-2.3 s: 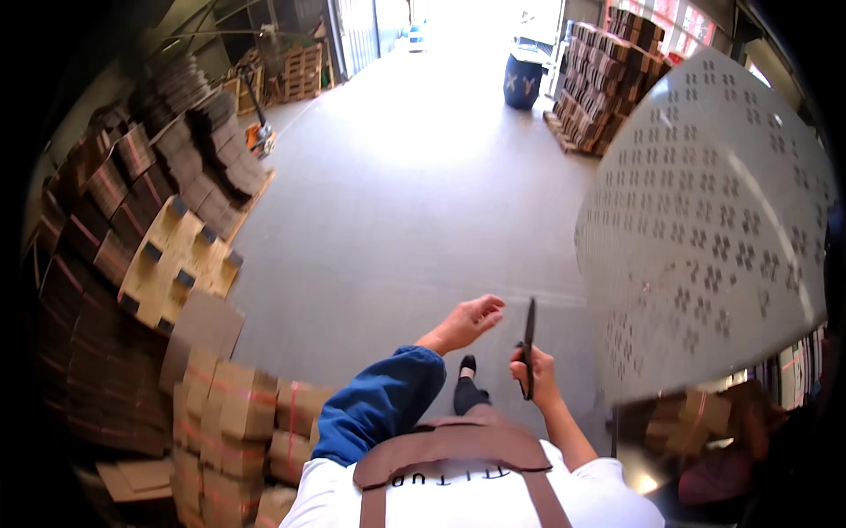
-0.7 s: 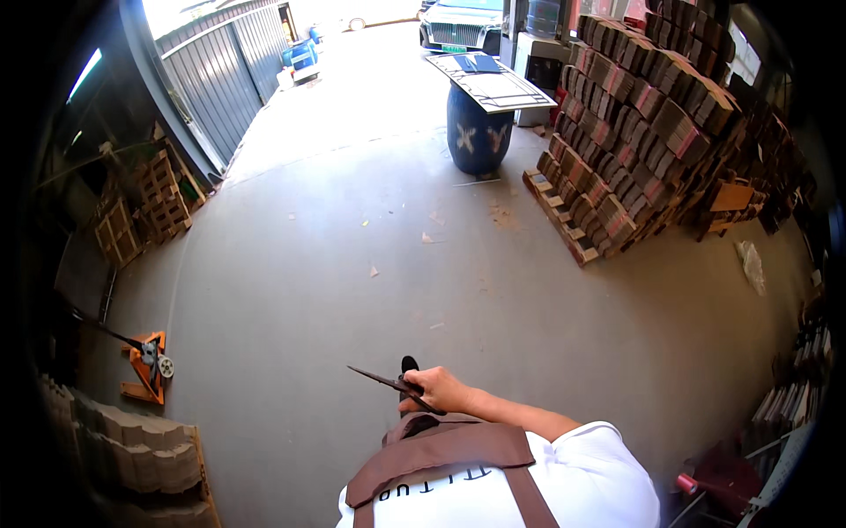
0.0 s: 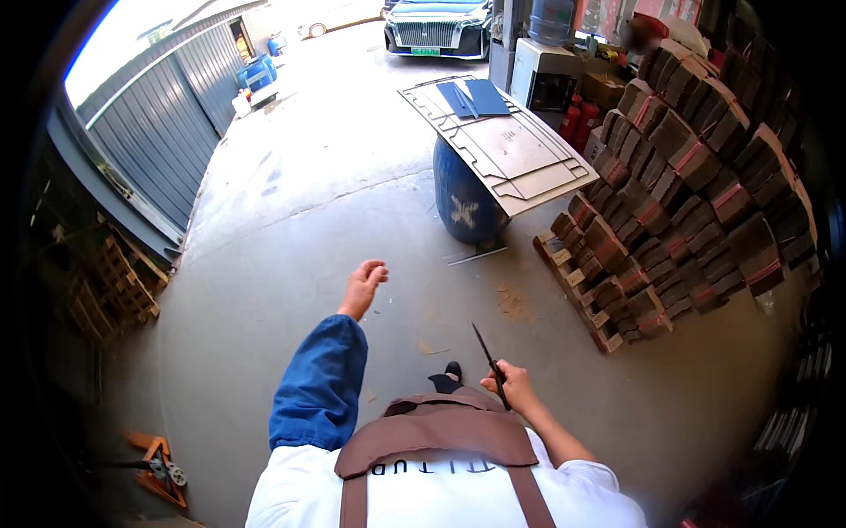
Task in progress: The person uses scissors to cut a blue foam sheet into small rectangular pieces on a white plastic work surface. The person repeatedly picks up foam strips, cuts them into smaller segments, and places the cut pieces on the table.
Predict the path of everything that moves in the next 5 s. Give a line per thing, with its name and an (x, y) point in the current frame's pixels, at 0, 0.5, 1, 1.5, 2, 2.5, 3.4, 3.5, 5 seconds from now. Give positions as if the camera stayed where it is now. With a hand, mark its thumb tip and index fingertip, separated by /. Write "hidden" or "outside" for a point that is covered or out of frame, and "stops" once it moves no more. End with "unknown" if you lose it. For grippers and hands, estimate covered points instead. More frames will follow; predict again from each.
black scissors: (496, 371) (493, 214) (492, 130) (471, 106) (464, 100) (460, 106) (472, 88) (481, 81) (489, 164)
long blue foam strip: hidden hidden hidden hidden (449, 111) (451, 111) (416, 68) (422, 74) (481, 147)
left hand: (382, 274)/(385, 271) (382, 195)/(381, 196) (439, 109)/(434, 114) (456, 120)/(452, 123) (454, 111)/(455, 114) (456, 105)/(455, 110) (406, 69)/(402, 74) (408, 74)/(404, 79) (490, 148)/(485, 155)
right hand: (479, 382)/(495, 378) (478, 217)/(492, 222) (483, 132)/(494, 135) (466, 109)/(476, 113) (459, 104)/(470, 104) (462, 110)/(468, 107) (463, 86)/(469, 92) (466, 82)/(470, 89) (489, 154)/(475, 176)

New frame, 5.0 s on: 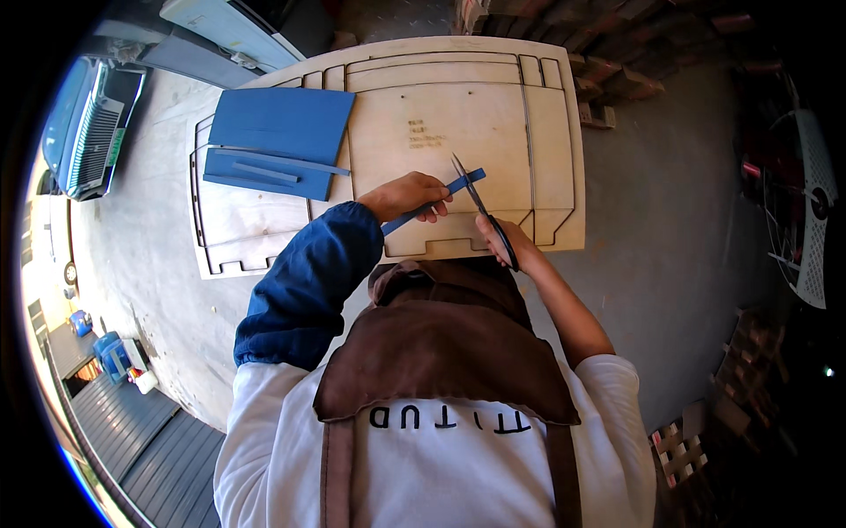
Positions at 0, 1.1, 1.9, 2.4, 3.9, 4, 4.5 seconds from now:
black scissors: (485, 215) (489, 226) (485, 220) (486, 229) (476, 224) stops
left hand: (446, 191)/(450, 201) (439, 182)/(445, 193) (433, 198)/(437, 212) (440, 182)/(447, 191) (445, 194)/(449, 204) (437, 198)/(440, 211) (431, 205)/(433, 219)
right hand: (479, 215)/(490, 245) (483, 226)/(492, 254) (477, 219)/(498, 251) (477, 227)/(488, 252) (469, 226)/(479, 252) (467, 229)/(480, 252) (467, 234)/(487, 262)

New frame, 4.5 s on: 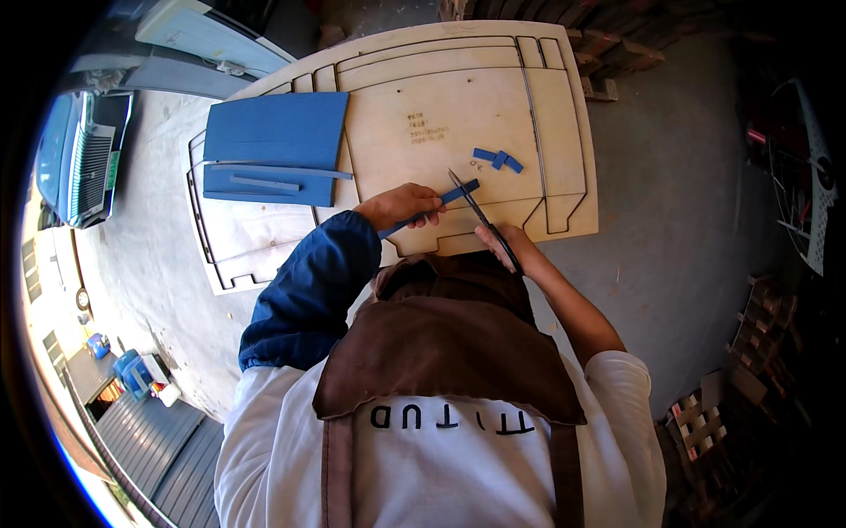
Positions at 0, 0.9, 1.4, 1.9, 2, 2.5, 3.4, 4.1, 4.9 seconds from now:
left hand: (439, 200)/(442, 214) (436, 202)/(439, 216) (441, 184)/(446, 196) (451, 194)/(453, 209) (444, 197)/(446, 212) (440, 184)/(446, 196) (435, 187)/(442, 199) (432, 204)/(435, 217) (442, 197)/(447, 208)

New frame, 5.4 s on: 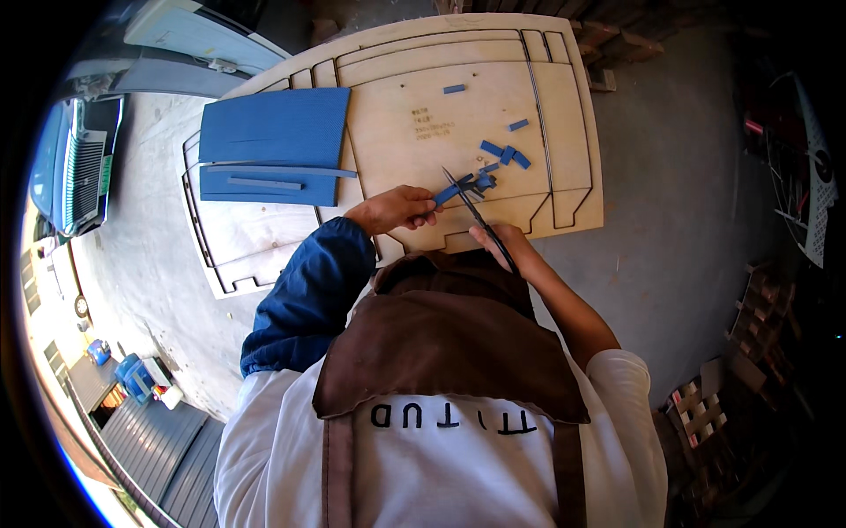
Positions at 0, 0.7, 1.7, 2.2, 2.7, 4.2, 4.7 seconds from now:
black scissors: (481, 220) (475, 223) (452, 222) (445, 221) (530, 102) (538, 105) (538, 105)
long blue foam strip: (449, 191) (446, 194) (437, 191) (416, 187) hidden hidden hidden
small blue foam piece: hidden hidden hidden hidden (447, 197) (463, 215) (475, 220)
left hand: (432, 203)/(440, 214) (426, 205)/(431, 216) (430, 200)/(434, 211) (414, 191)/(417, 200) (443, 176)/(445, 163) (467, 221)/(470, 221) (480, 250)/(479, 240)
right hand: (473, 230)/(489, 247) (466, 230)/(483, 247) (443, 229)/(466, 250) (435, 229)/(461, 247) (529, 124)/(555, 112) (583, 185)/(572, 181) (564, 229)/(547, 199)

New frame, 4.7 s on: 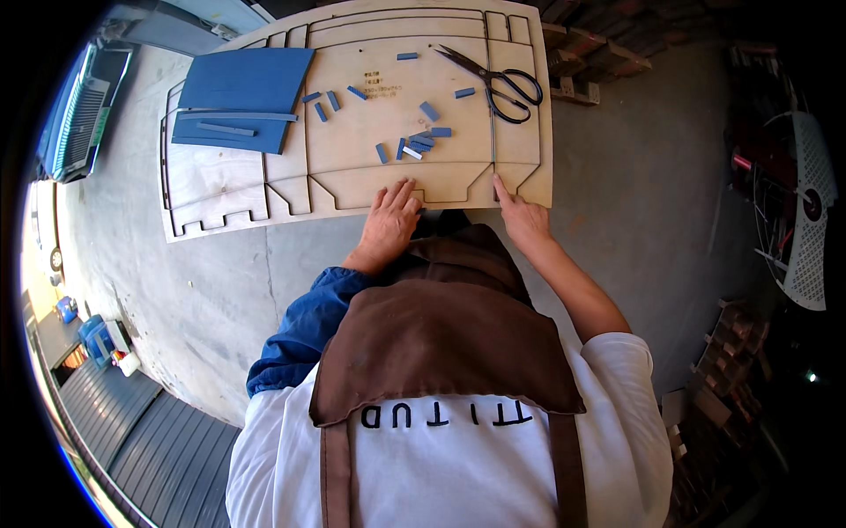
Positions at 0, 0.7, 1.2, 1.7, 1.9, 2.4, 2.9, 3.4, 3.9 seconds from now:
small blue foam piece: (410, 181) (428, 193) (433, 183) (441, 202) (434, 199) (432, 217) (459, 225) (473, 229) (461, 207)
left hand: (416, 217)/(415, 206) (419, 198)/(419, 189) (430, 192)/(429, 186) (442, 211)/(442, 209) (428, 200)/(430, 198) (430, 218)/(430, 218) (454, 225)/(456, 226) (468, 229)/(468, 228) (454, 212)/(452, 207)
right hand: (511, 210)/(494, 175) (512, 191)/(524, 164) (500, 167)/(509, 159) (447, 201)/(450, 206) (447, 201)/(449, 205) (442, 233)/(447, 230) (470, 240)/(474, 237) (486, 234)/(491, 232) (514, 251)/(525, 257)

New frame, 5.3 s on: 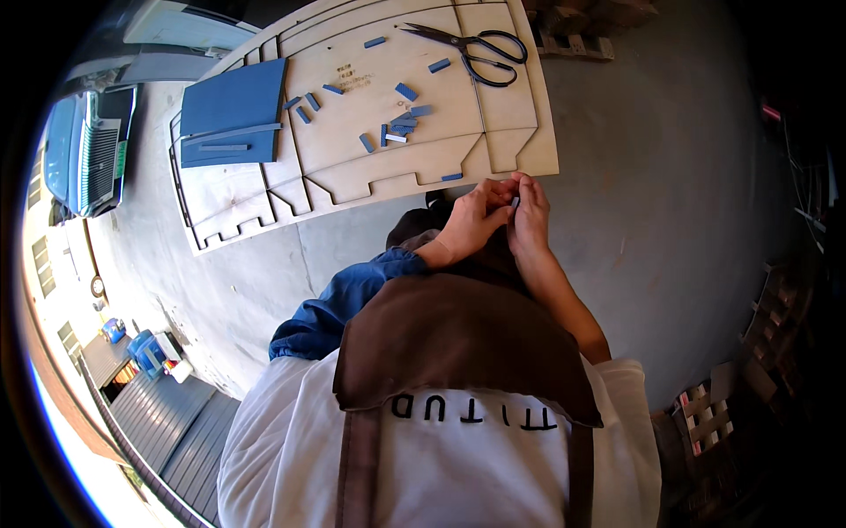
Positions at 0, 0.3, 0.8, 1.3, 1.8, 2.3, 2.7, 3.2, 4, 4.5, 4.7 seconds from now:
small blue foam piece: (514, 202) (504, 196) (483, 185) (474, 203) (464, 212) (471, 222) (456, 179) (456, 175) (450, 175) (460, 179) hidden
left hand: (508, 210)/(504, 192) (494, 199)/(487, 179) (474, 186)/(478, 182) (469, 202)/(472, 204) (459, 209)/(462, 209) (464, 219)/(466, 218) (451, 187)/(452, 179) (449, 183)/(450, 177) (438, 189)/(436, 170) (448, 188)/(451, 173) (448, 174)/(450, 161)
right hand: (526, 176)/(512, 175) (522, 175)/(507, 166) (487, 194)/(492, 185) (477, 218)/(484, 210) (475, 222)/(478, 220) (483, 224)/(489, 222) (535, 228)/(545, 231) (535, 231)/(544, 232) (472, 184)/(475, 173) (466, 185)/(469, 176) (467, 186)/(468, 176)

